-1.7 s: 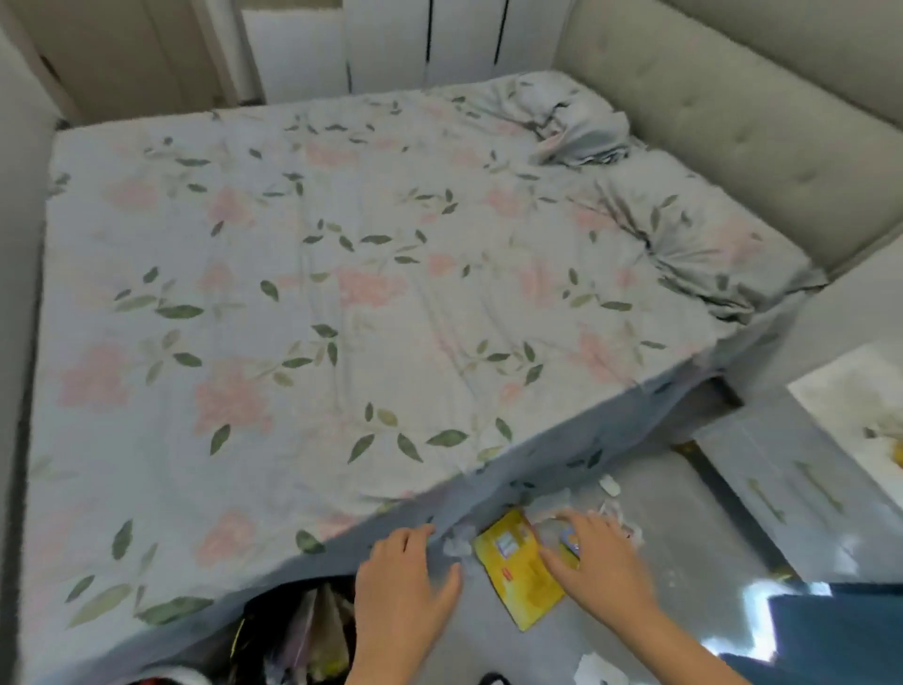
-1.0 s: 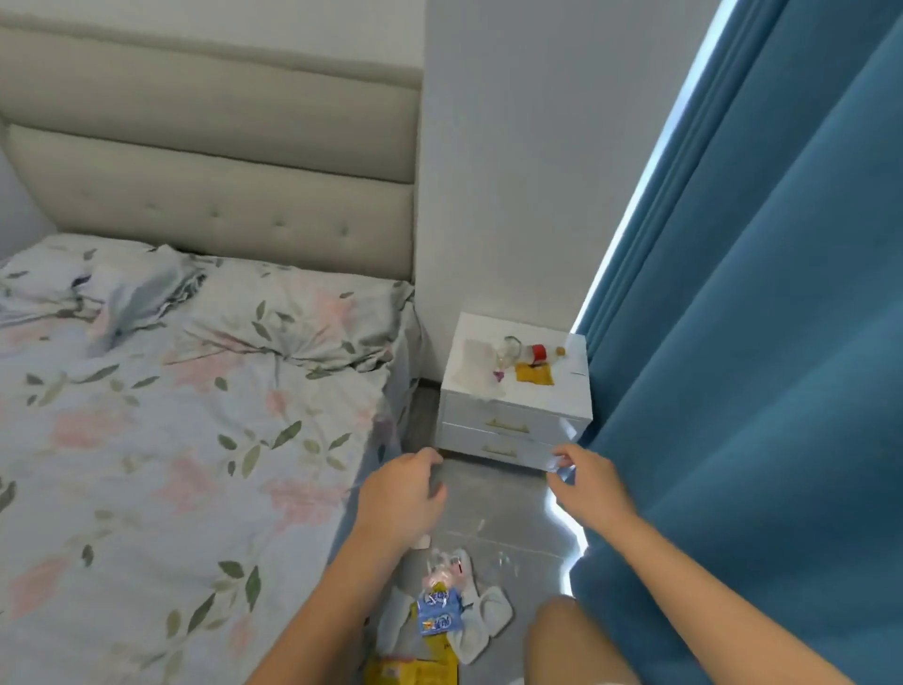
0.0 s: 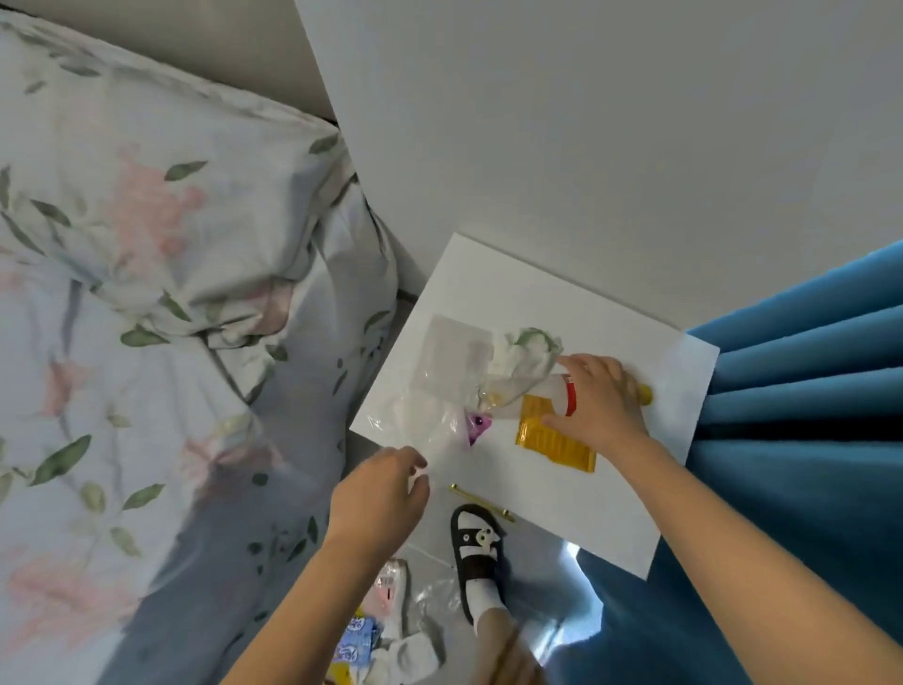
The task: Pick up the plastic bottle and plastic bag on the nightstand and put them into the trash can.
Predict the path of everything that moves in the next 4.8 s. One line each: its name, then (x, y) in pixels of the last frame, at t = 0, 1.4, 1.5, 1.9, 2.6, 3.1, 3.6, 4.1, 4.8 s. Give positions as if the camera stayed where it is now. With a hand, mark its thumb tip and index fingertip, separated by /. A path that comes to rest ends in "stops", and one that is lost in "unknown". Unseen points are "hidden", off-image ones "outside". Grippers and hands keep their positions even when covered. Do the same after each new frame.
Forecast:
clear plastic bottle with red label: (557, 394) (564, 399) (557, 404) (543, 409) outside hidden outside hidden outside
folded translucent white plastic bags: (435, 388) (383, 447) (408, 415) (450, 401) outside outside outside outside outside
left hand: (425, 463)/(426, 448) (380, 445)/(371, 469) (403, 402)/(400, 419) (441, 392)/(417, 394) outside outside outside outside outside
right hand: (540, 418)/(561, 359) (560, 431)/(576, 375) (556, 439)/(572, 380) (547, 445)/(562, 386) outside outside outside outside outside

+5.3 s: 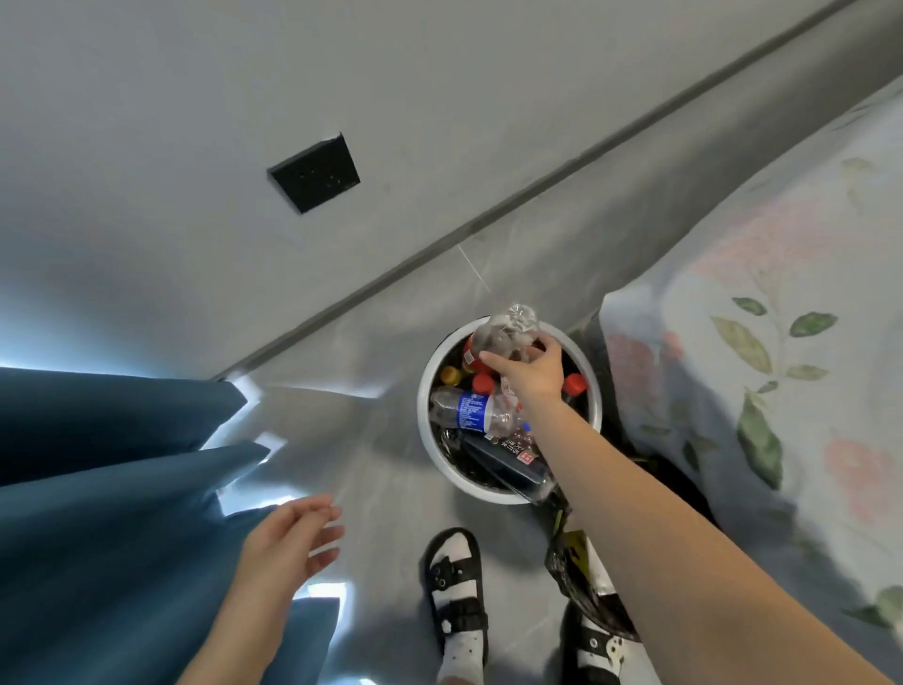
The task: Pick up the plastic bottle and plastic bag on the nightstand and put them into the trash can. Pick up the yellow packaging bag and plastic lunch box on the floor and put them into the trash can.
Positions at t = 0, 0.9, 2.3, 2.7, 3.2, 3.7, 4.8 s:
left hand: (329, 514)/(338, 506) outside outside outside outside outside outside
right hand: (481, 357)/(534, 337) outside outside outside outside outside outside

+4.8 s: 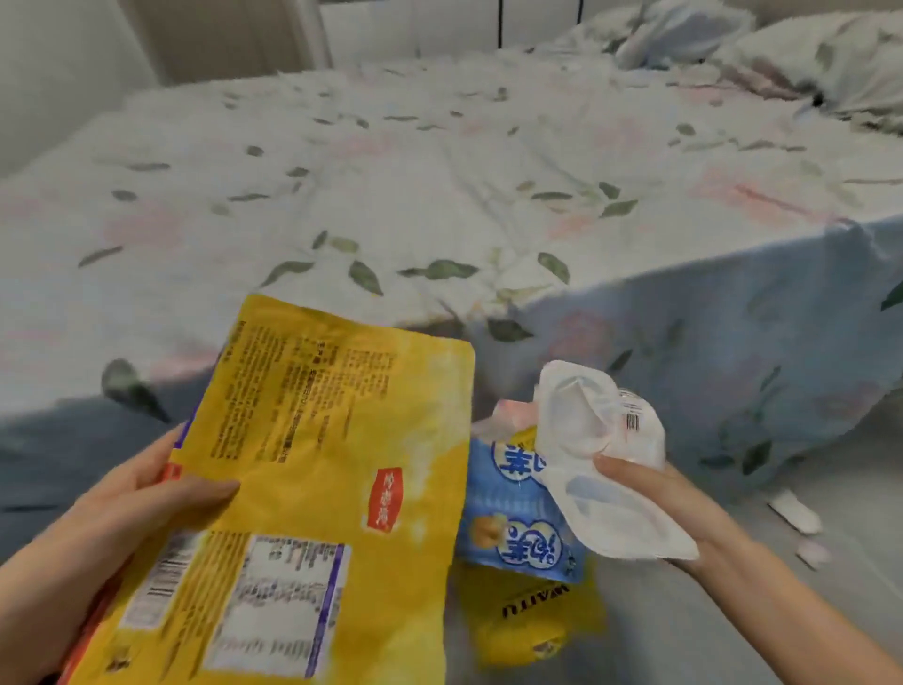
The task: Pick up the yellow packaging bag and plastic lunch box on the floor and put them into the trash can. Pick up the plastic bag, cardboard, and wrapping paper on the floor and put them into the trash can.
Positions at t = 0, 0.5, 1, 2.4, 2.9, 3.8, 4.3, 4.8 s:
large yellow packaging bag: (303, 501) outside outside outside (144, 675) (61, 617) hidden hidden
white two-cup plastic lunch box: (600, 459) (168, 573) (134, 625) hidden outside outside hidden hidden
bunch of blue, yellow and pink snack wrappers: (519, 511) outside outside outside outside outside hidden hidden
clear plastic zip bag: (507, 582) (507, 582) (507, 582) (507, 582) (507, 582) (507, 582) (507, 582) (532, 597)
right hand: (596, 474)/(582, 446) (177, 564)/(189, 520) (120, 615)/(166, 580) (73, 668)/(79, 663) (141, 614)/(107, 573) (342, 497)/(329, 490) outside/(738, 667) outside

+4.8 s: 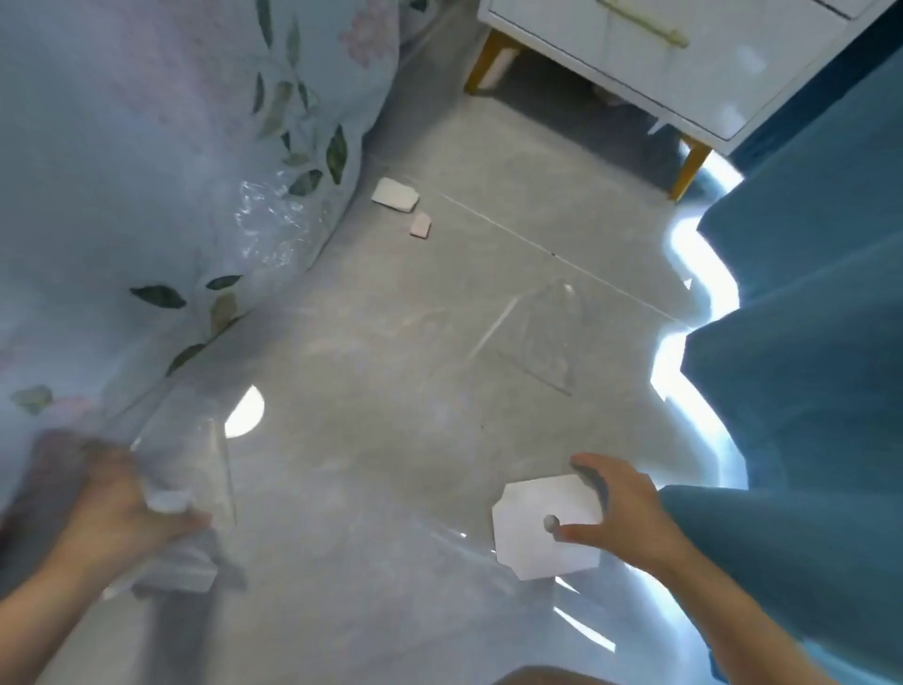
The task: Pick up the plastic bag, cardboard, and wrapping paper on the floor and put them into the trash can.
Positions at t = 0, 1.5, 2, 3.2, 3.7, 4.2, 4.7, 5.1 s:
clear plastic zip bag: (176, 501) (349, 347) (250, 276) (319, 205) outside hidden hidden hidden
white cardboard piece with a hole: (549, 525) (351, 316) (180, 186) (282, 108) outside hidden hidden hidden
transparent plastic wrapper: (533, 336) (545, 337) (239, 202) (314, 133) hidden hidden hidden hidden
small white paper scrap: (395, 195) (395, 195) (395, 195) hidden outside hidden hidden hidden
small pink paper scrap: (419, 225) (419, 225) (419, 225) (401, 183) outside hidden hidden hidden
left hand: (217, 527)/(164, 507) (356, 330)/(353, 345) (212, 224)/(271, 250) (312, 171)/(310, 185) outside unknown
right hand: (548, 535)/(569, 457) (536, 331)/(555, 325) (229, 245)/(273, 200) (393, 188)/(399, 186) outside unknown

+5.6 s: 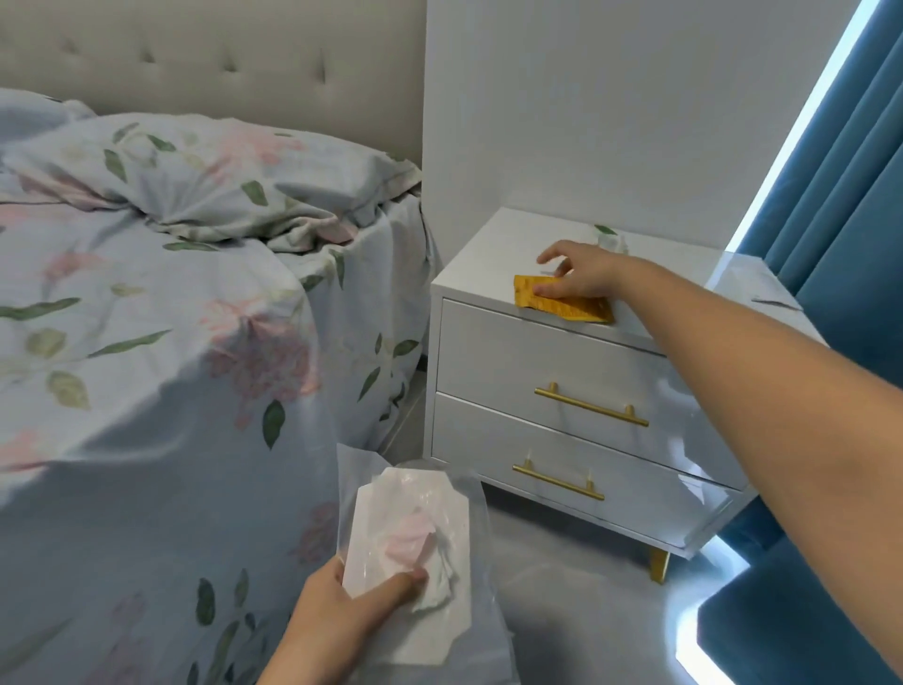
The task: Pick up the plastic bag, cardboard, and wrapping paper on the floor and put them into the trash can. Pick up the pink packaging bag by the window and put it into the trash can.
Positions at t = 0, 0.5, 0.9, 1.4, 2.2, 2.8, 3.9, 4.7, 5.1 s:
clear plastic zip bag: (420, 572) (428, 521) (403, 506) hidden hidden hidden hidden hidden hidden
white cardboard piece with a hole: (409, 562) (416, 496) (392, 490) hidden hidden hidden hidden hidden hidden
small white paper scrap: (427, 576) (436, 506) (406, 501) hidden hidden hidden hidden hidden hidden
small pink paper scrap: (411, 540) (418, 482) (386, 476) hidden hidden hidden hidden hidden hidden
small golden-yellow wrapper: (562, 298) (595, 247) (568, 258) outside hidden hidden hidden hidden hidden
crumpled white and green wrapping paper: (608, 240) (582, 229) (559, 220) outside hidden hidden hidden hidden hidden
left hand: (427, 581)/(408, 564) (438, 508)/(416, 499) (400, 500)/(383, 487) unknown
right hand: (532, 290)/(541, 273) (565, 231)/(605, 237) (552, 244)/(567, 220) outside unknown

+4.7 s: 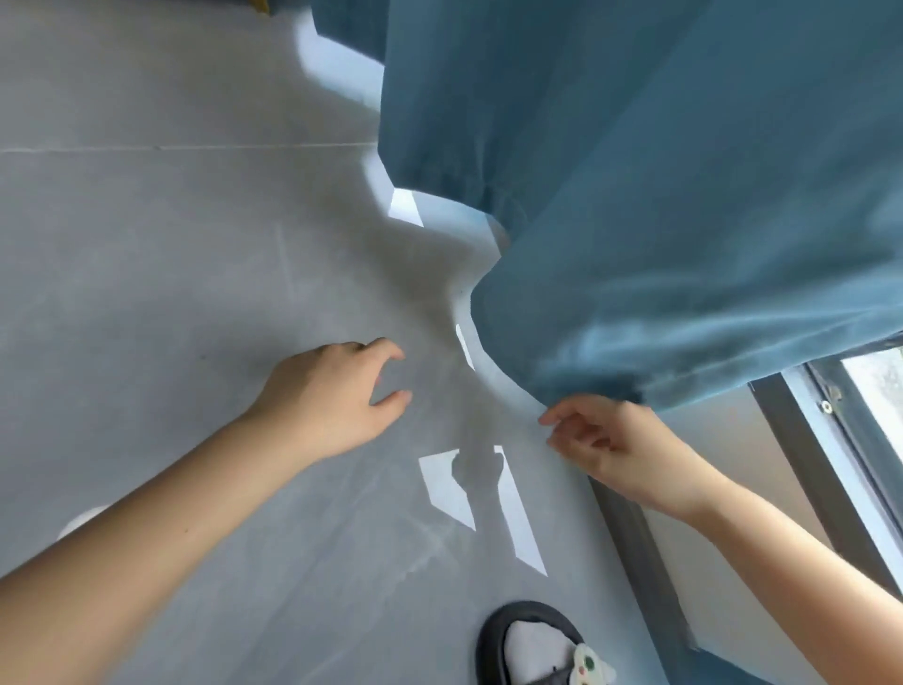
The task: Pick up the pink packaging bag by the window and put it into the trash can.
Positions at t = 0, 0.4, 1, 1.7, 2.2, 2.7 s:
pink snack packaging bag: hidden outside outside (620, 633) (81, 457) hidden
blue curtain: (663, 198) (635, 315) (579, 307) (579, 307) (579, 307) hidden
left hand: (415, 382)/(408, 343) (452, 449)/(459, 423) (469, 469)/(490, 448) (364, 440)/(385, 407) outside unknown
right hand: (557, 444)/(538, 431) outside/(641, 665) outside (597, 583)/(628, 617) (61, 364)/(163, 397) unknown

